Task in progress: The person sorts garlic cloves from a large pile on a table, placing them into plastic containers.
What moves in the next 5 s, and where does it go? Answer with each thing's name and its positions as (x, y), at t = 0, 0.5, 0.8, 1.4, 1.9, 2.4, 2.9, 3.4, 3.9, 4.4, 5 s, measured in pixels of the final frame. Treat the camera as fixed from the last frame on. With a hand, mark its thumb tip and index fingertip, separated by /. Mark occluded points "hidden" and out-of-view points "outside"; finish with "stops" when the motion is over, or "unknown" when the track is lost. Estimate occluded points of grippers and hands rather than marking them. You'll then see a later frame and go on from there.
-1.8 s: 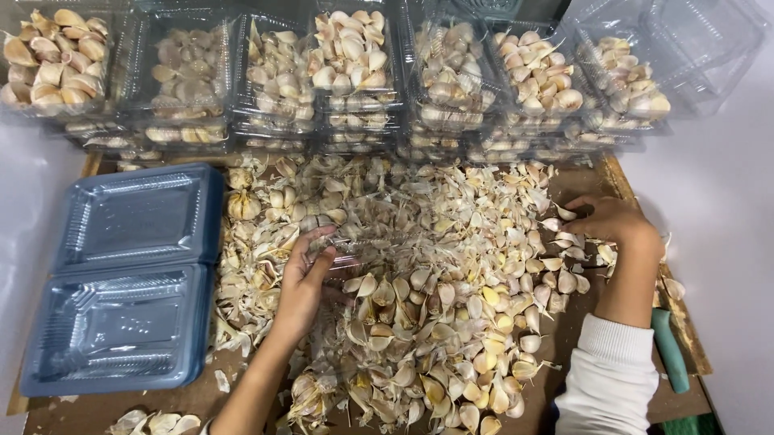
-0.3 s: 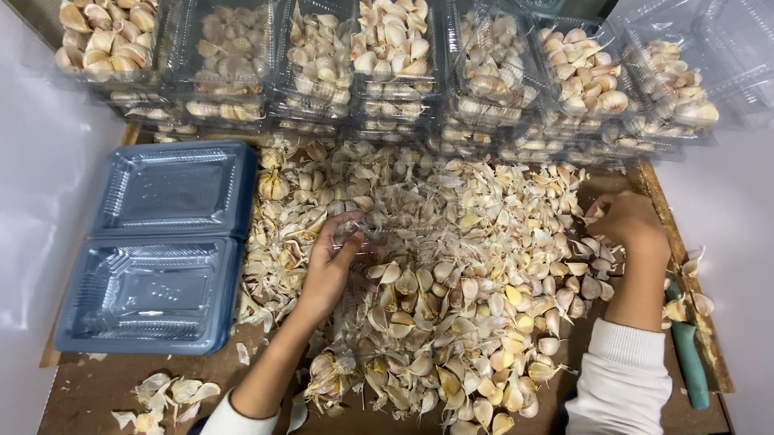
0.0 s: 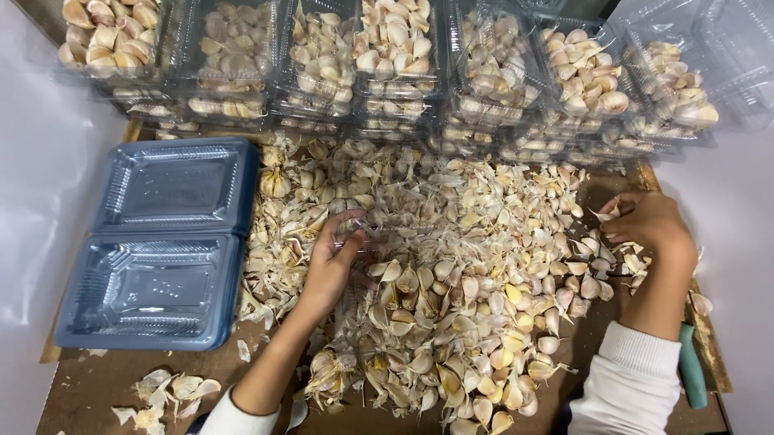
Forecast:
clear clamshell container filled with garlic: (415, 280) (403, 281) (397, 282) (408, 280) (413, 284) (413, 283) (413, 283) (410, 281) (405, 280) (404, 287) (411, 283)
pale garlic clove: (606, 215) (464, 249) (374, 284) hidden hidden hidden hidden hidden hidden hidden hidden
small garlic clove: hidden hidden hidden hidden (597, 235) (594, 233) (588, 233) (587, 214) (364, 279) hidden hidden
left hand: (361, 235)/(364, 213) (362, 235)/(362, 210) (364, 237)/(364, 213) (369, 237)/(371, 211) (353, 237)/(355, 213) (354, 235)/(354, 213) (356, 233)/(359, 210) (361, 234)/(366, 213) (361, 235)/(365, 210) (347, 226)/(368, 213) (344, 230)/(357, 215)
right hand: (605, 232)/(601, 218) (466, 263)/(448, 243) (394, 295)/(365, 283) (428, 285)/(409, 266) (601, 245)/(593, 229) (588, 253)/(584, 241) (586, 249)/(580, 237) (582, 219)/(583, 208) (369, 291)/(362, 282) (407, 271)/(396, 258) (598, 271)/(585, 255)

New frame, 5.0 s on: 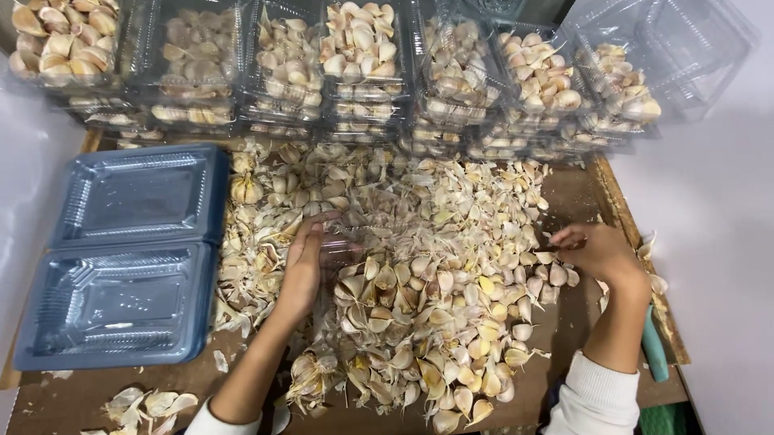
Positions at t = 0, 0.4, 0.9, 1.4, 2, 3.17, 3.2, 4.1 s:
cream pointed garlic clove: (545, 257) (544, 257) (517, 238) (347, 271) hidden hidden hidden hidden
left hand: (318, 231)/(331, 217) (320, 229)/(335, 216) (320, 226)/(336, 215) (316, 226)/(336, 212) (329, 265)/(327, 207) (338, 256)/(338, 228) (335, 254)/(336, 227) (249, 142)/(232, 97)
right hand: (562, 258)/(550, 244) (546, 265)/(545, 254) (513, 252)/(507, 233) (363, 283)/(357, 254) (478, 224)/(480, 202) (450, 264)/(443, 249) (450, 264)/(441, 249) (470, 274)/(431, 220)

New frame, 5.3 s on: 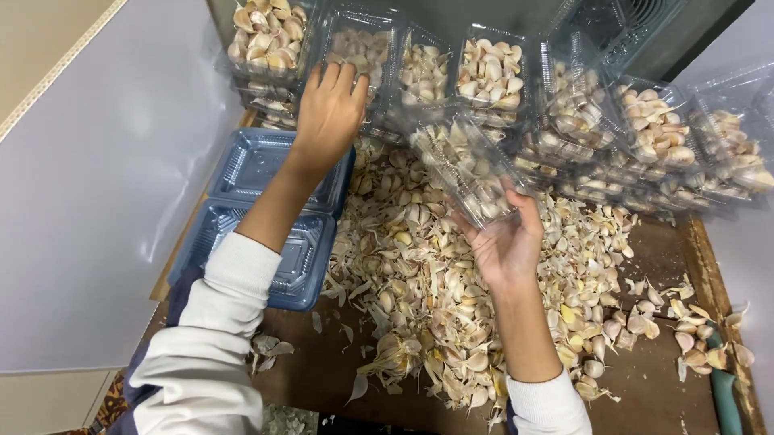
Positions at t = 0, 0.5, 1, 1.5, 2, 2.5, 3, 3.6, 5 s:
clear clamshell container filled with garlic: (462, 167) (447, 166) (421, 107) (406, 92) (403, 86) (415, 93) (419, 93) (421, 95) (425, 70)
clear garlic box with loose hinged lid: (359, 58) (358, 64) (358, 64) (352, 61) (341, 59) (350, 65) stops
left hand: (351, 98)/(359, 81) (296, 34)/outside (283, 53)/(289, 43) (362, 119)/(352, 75) (357, 110)/(347, 87) (351, 101)/(349, 79) (371, 119)/(350, 82) (350, 85)/(327, 71) (353, 100)/(335, 89)
right hand: (504, 192)/(496, 188) (492, 190)/(486, 172) (449, 135)/(437, 127) (423, 123)/(415, 116) (405, 118)/(400, 110) (419, 126)/(418, 128) (421, 129)/(416, 131) (423, 134)/(423, 135) (421, 90)/(417, 109)

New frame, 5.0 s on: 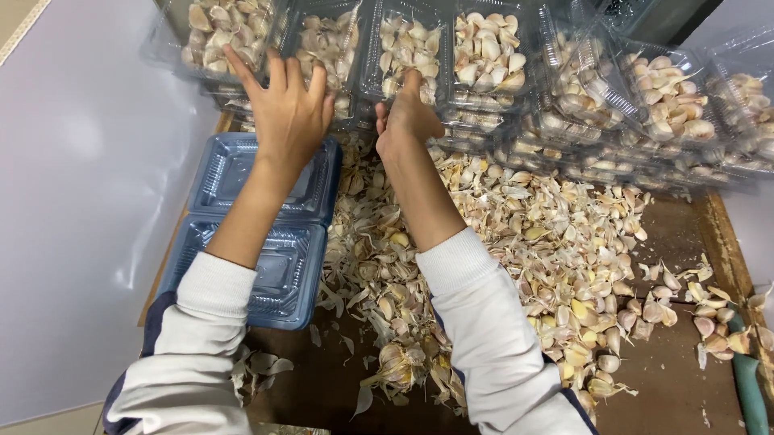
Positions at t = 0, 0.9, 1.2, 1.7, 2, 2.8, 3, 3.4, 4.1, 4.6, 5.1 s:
left hand: (332, 93)/(311, 83) (317, 104)/(323, 94) (314, 99)/(326, 76) (313, 87)/(327, 79) (331, 111)/(344, 89) (314, 227)/(298, 211) (319, 220)/(303, 213) (320, 218)/(304, 213) (318, 219)/(306, 214) (323, 211)/(305, 215) (318, 208)/(310, 208)
right hand: (406, 77)/(403, 99) (412, 74)/(407, 89) (408, 75)/(411, 87) (410, 70)/(408, 81) (422, 71)/(417, 83) (403, 227)/(395, 207) (372, 265)/(346, 221) (362, 272)/(328, 234) (362, 275)/(324, 239) stops

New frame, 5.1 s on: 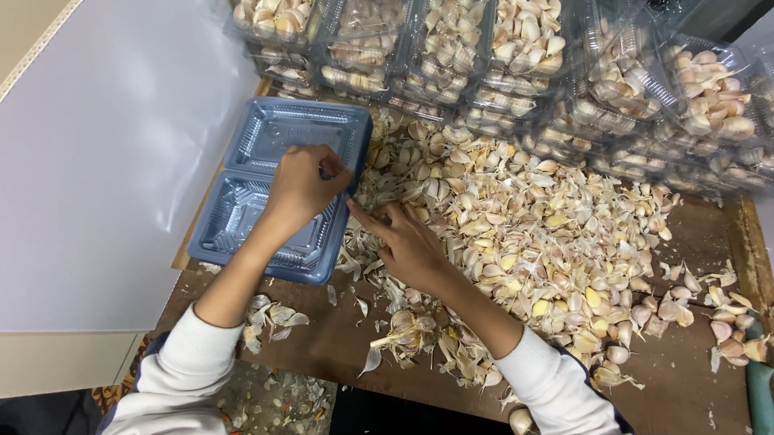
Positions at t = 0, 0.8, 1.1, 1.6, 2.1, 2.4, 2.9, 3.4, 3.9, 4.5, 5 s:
left hand: (348, 176)/(340, 176) (349, 175)/(338, 178) (343, 177)/(338, 175) (341, 172)/(335, 168) (342, 175)/(337, 170) (343, 172)/(336, 168) (343, 174)/(334, 173) (343, 177)/(335, 174) (343, 177)/(336, 172) (336, 180)/(332, 180) (337, 227)/(329, 183)
right hand: (385, 248)/(352, 203) (386, 245)/(355, 204) (386, 235)/(364, 212) (388, 230)/(370, 215) (377, 215)/(370, 211) (342, 204)/(353, 202) (344, 200)/(347, 194) (348, 197)/(350, 190) (333, 214)/(350, 213) (338, 205)/(352, 226) (329, 188)/(330, 195)

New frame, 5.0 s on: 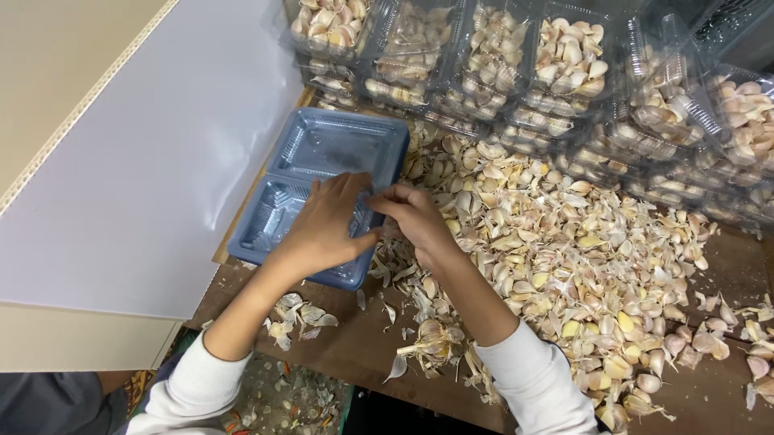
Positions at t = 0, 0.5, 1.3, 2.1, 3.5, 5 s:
empty clear clamshell container: (322, 193) (334, 194) (536, 238) (523, 250) (539, 247) (539, 254)
pinkish white garlic clove: hidden hidden hidden hidden (710, 300) (602, 292)
left hand: (377, 234)/(371, 191) (381, 204)/(376, 163) (477, 220)/(497, 189) (477, 249)/(461, 211) (494, 254)/(501, 207) (493, 255)/(500, 211)
right hand: (371, 195)/(369, 202) (399, 193)/(393, 184) (638, 244)/(622, 230) (727, 309)/(731, 303) (699, 313)/(703, 302) (582, 306)/(575, 290)

